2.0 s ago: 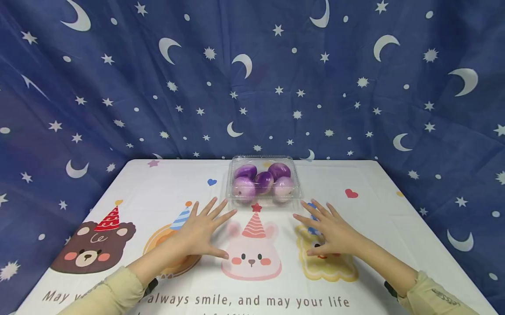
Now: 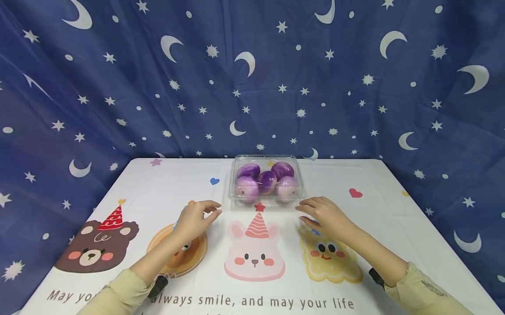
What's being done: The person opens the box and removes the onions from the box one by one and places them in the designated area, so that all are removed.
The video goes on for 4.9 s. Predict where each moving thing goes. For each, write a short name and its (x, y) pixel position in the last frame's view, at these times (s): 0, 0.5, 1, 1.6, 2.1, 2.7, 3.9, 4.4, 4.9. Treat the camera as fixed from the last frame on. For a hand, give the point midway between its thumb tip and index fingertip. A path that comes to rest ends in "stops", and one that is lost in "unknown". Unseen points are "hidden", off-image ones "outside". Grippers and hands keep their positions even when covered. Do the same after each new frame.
left hand: (221, 209) (217, 191) (219, 191) (228, 190) (229, 192) (231, 191) (229, 193) (226, 196) (228, 200)
right hand: (298, 214) (283, 204) (260, 196) (234, 194) (229, 195) (228, 195) (242, 191) (271, 185) (301, 194)

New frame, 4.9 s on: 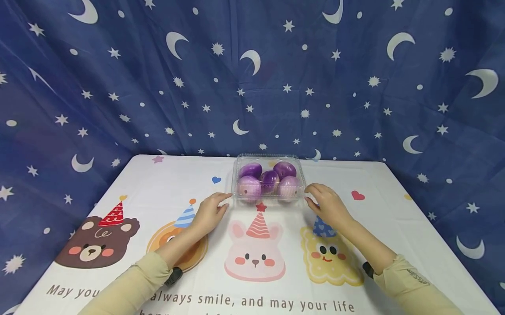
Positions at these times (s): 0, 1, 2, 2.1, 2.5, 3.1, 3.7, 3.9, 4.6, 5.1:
left hand: (230, 199) (250, 207) (295, 201) (296, 201) (302, 201) (303, 201) (298, 204) (292, 205) (247, 192) (234, 187)
right hand: (304, 195) (306, 197) (304, 198) (303, 198) (306, 202) (303, 198) (307, 183) (306, 182) (308, 165) (307, 151)

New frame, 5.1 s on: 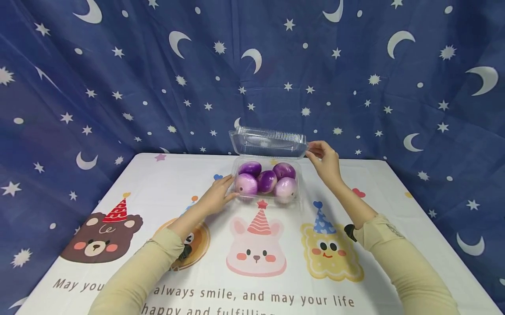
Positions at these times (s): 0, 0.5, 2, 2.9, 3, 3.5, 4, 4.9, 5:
clear plastic clamshell box: (267, 172) (268, 172) (275, 181) (275, 190) stops
left hand: (236, 184) (236, 187) (238, 209) (238, 215) stops
right hand: (307, 149) (306, 148) (307, 154) (305, 167) (303, 167) (305, 171) stops

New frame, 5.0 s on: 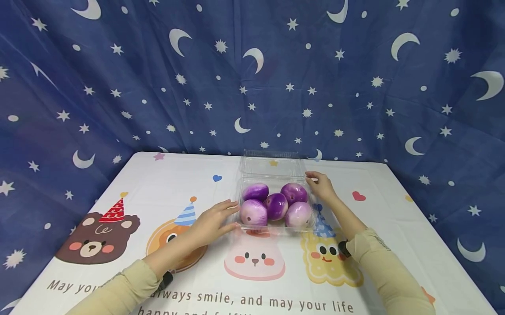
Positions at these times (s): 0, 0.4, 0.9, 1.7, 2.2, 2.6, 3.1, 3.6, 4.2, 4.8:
pale purple onion: (298, 215) (298, 215) (298, 215) (298, 215) (294, 214) (294, 214) (294, 214) (295, 213) (297, 209) (299, 203)
left hand: (238, 216) (240, 213) (242, 205) (244, 205) (240, 205) (240, 206) unknown
right hand: (305, 176) (311, 181) (309, 189) (298, 207) (293, 207) (292, 207) (292, 214) (294, 210) (298, 203) (301, 198)

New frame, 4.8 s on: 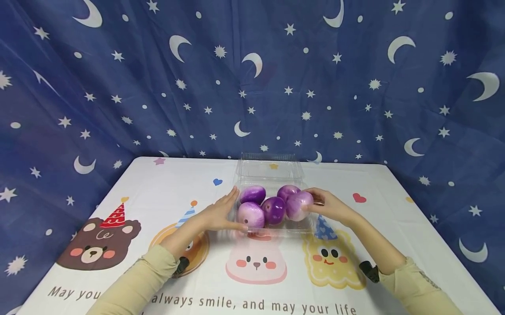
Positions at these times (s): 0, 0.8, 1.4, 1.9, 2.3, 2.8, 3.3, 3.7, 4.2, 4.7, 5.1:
pale purple onion: (300, 206) (311, 199) (323, 194) (326, 191) (328, 189) (324, 187) (323, 186) stops
right hand: (301, 201) (311, 196) (321, 193) (326, 192) (329, 189) (325, 187) (323, 186) (321, 186) (321, 186) (322, 184) (324, 181)

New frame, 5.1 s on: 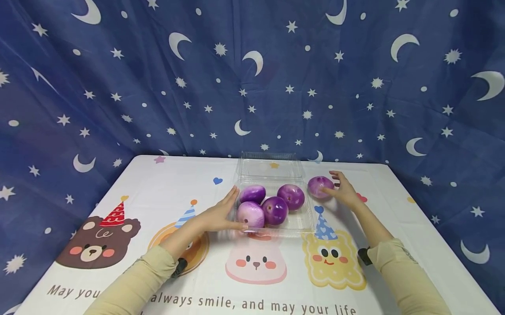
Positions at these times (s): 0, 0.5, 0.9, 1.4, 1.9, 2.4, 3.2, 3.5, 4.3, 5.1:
dark purple onion: (290, 197) (290, 197) (290, 197) (290, 197) (290, 197) (290, 196) (289, 196) (289, 193) (294, 188) (302, 182)
right hand: (325, 180) (324, 176) (319, 174) (306, 181) (299, 189) (293, 192) (289, 192) (290, 190) (295, 185) (302, 179)

